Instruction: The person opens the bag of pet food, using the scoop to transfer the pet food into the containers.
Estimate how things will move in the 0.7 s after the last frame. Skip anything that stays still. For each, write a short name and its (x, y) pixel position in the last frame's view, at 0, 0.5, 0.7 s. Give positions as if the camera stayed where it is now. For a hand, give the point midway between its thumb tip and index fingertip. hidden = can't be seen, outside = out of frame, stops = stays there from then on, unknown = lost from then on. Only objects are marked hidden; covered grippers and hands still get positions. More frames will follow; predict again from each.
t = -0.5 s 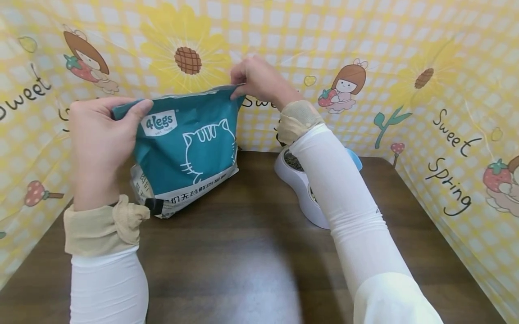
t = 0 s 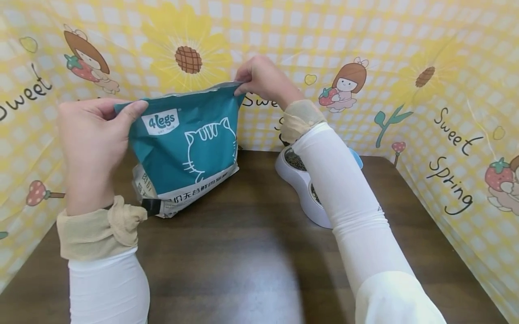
left hand: (134, 105) (131, 97) (120, 90)
right hand: (226, 94) (220, 86) (214, 83)

